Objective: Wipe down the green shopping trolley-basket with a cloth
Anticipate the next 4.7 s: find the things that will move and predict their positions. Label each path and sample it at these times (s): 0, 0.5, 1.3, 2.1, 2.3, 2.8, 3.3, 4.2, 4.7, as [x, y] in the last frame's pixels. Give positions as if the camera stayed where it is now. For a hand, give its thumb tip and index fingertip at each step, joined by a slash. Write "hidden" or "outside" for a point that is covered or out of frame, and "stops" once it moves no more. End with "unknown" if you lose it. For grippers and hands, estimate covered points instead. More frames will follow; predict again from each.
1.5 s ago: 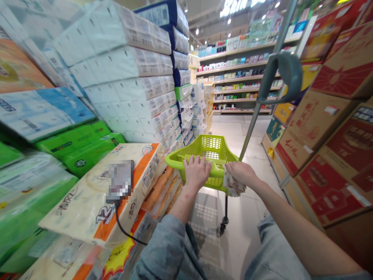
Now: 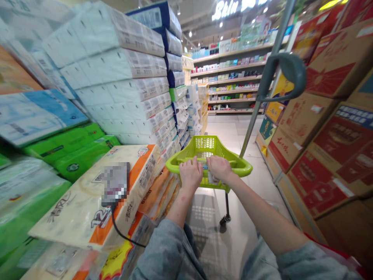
green shopping trolley: [206, 158] [207, 158] [208, 156] [207, 156] [206, 156] [207, 158] [207, 158] [214, 156] [218, 158]
pale patterned cloth: [212, 177] [214, 172] [220, 172] [208, 173] [204, 172] [215, 175] [225, 168] [236, 155] [237, 169]
left hand: [200, 163]/[196, 157] [204, 164]/[199, 156] [208, 175]/[208, 178] [188, 164]/[187, 169] [187, 164]/[186, 169] [187, 163]/[186, 169] [193, 162]/[191, 167] [217, 165]/[212, 170] [223, 170]/[217, 176]
right hand: [208, 159]/[211, 164] [211, 164]/[210, 160] [214, 156]/[214, 162] [199, 158]/[202, 161] [195, 157]/[197, 160] [214, 168]/[215, 158] [225, 162]/[225, 157] [231, 164]/[227, 155] [226, 155]/[228, 162]

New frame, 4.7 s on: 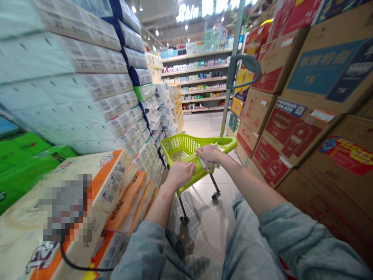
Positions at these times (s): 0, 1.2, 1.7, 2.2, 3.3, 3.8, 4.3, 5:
green shopping trolley: [189, 155] [195, 155] [196, 155] [194, 156] [196, 157] stops
pale patterned cloth: [208, 162] [224, 156] [228, 152] hidden [224, 161] [220, 172] [226, 176] [228, 180]
left hand: [194, 165]/[191, 172] [192, 164]/[192, 175] [192, 163]/[192, 173] [205, 164]/[204, 173] [201, 162]/[205, 167] [202, 162]/[206, 168] [207, 162]/[209, 169] [207, 163]/[209, 170]
right hand: [197, 150]/[200, 156] [223, 148]/[217, 145] [231, 141]/[224, 143] unknown

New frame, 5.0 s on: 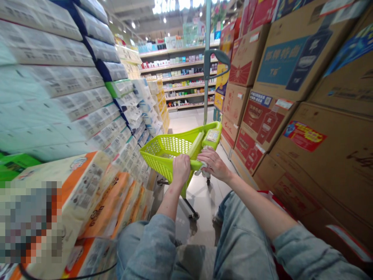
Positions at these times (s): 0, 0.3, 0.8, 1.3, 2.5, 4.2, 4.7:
pale patterned cloth: [205, 170] [207, 169] [211, 167] [202, 165] hidden [204, 153] [197, 145]
left hand: [187, 156]/[189, 163] [190, 156]/[192, 162] [192, 156]/[194, 161] [196, 155]/[197, 161] [192, 160]/[195, 163] [207, 168]/[201, 166] [203, 160]/[199, 161]
right hand: [202, 168]/[197, 159] [207, 167]/[201, 156] [210, 163]/[206, 155] [199, 153]/[202, 158] [197, 162]/[199, 162] [201, 148]/[206, 139] [191, 145]/[194, 140]

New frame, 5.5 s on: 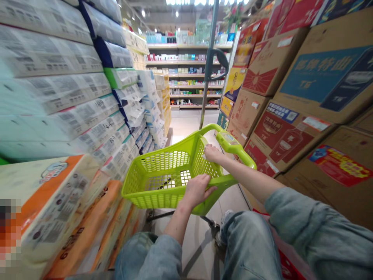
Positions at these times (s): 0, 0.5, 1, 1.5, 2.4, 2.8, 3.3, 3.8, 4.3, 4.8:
green shopping trolley: [177, 170] [174, 174] [180, 173] [180, 176] [180, 176] [179, 176] [180, 176] [183, 173] [184, 172] [185, 170]
pale patterned cloth: [205, 154] [199, 144] [211, 156] [228, 164] [203, 178] [244, 173] [210, 181] [221, 173] [192, 181] [230, 171]
left hand: [216, 187]/[209, 185] [217, 192]/[208, 189] [223, 189]/[214, 186] [221, 188]/[214, 182] [197, 192]/[189, 191] [196, 193]/[188, 192] [197, 192]/[190, 190] [179, 192]/[175, 189] [181, 191]/[177, 188] [185, 188]/[181, 187]
right hand: [204, 155]/[206, 150] [198, 143]/[201, 136] [210, 157]/[210, 148] [228, 161]/[227, 159] [204, 194]/[196, 183] [249, 185]/[241, 175] [216, 190]/[208, 181] [225, 178]/[221, 173] [195, 186]/[192, 184] [228, 179]/[226, 176]

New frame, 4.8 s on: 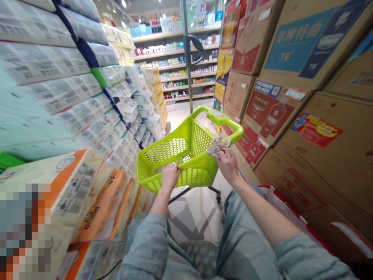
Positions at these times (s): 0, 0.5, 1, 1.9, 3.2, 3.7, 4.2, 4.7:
pale patterned cloth: [217, 148] [202, 159] [216, 161] [213, 164] [189, 160] [209, 146] [195, 163] [210, 160]
left hand: [181, 169]/[177, 168] [183, 171]/[181, 169] [183, 170]/[181, 167] [184, 170]/[182, 167] [171, 176]/[171, 176] [179, 176]/[178, 176] [181, 178]/[181, 175] [184, 179]/[184, 172]
right hand: [215, 155]/[214, 153] [198, 165]/[198, 163] [218, 160]/[217, 159] [214, 162]/[215, 161] [189, 161]/[186, 160] [209, 145]/[208, 144] [196, 167]/[194, 164] [209, 160]/[210, 158]

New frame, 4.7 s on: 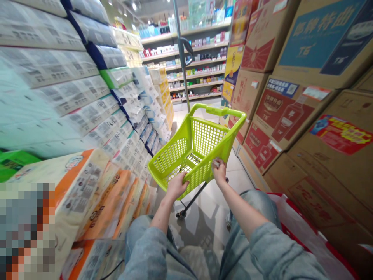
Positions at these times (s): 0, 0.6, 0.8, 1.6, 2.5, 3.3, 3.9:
pale patterned cloth: [216, 163] [217, 148] [200, 164] [213, 150] [189, 181] [209, 160] [209, 161]
left hand: [187, 182]/[188, 175] [188, 182]/[191, 174] [188, 182]/[191, 174] [188, 182]/[190, 177] [186, 192]/[185, 190] [189, 193]/[186, 193] [189, 193]/[186, 194]
right hand: [214, 163]/[216, 161] [215, 150]/[216, 147] [199, 165]/[197, 162] [212, 150]/[209, 151] [188, 183]/[185, 181] [208, 160]/[209, 159] [208, 158]/[210, 160]

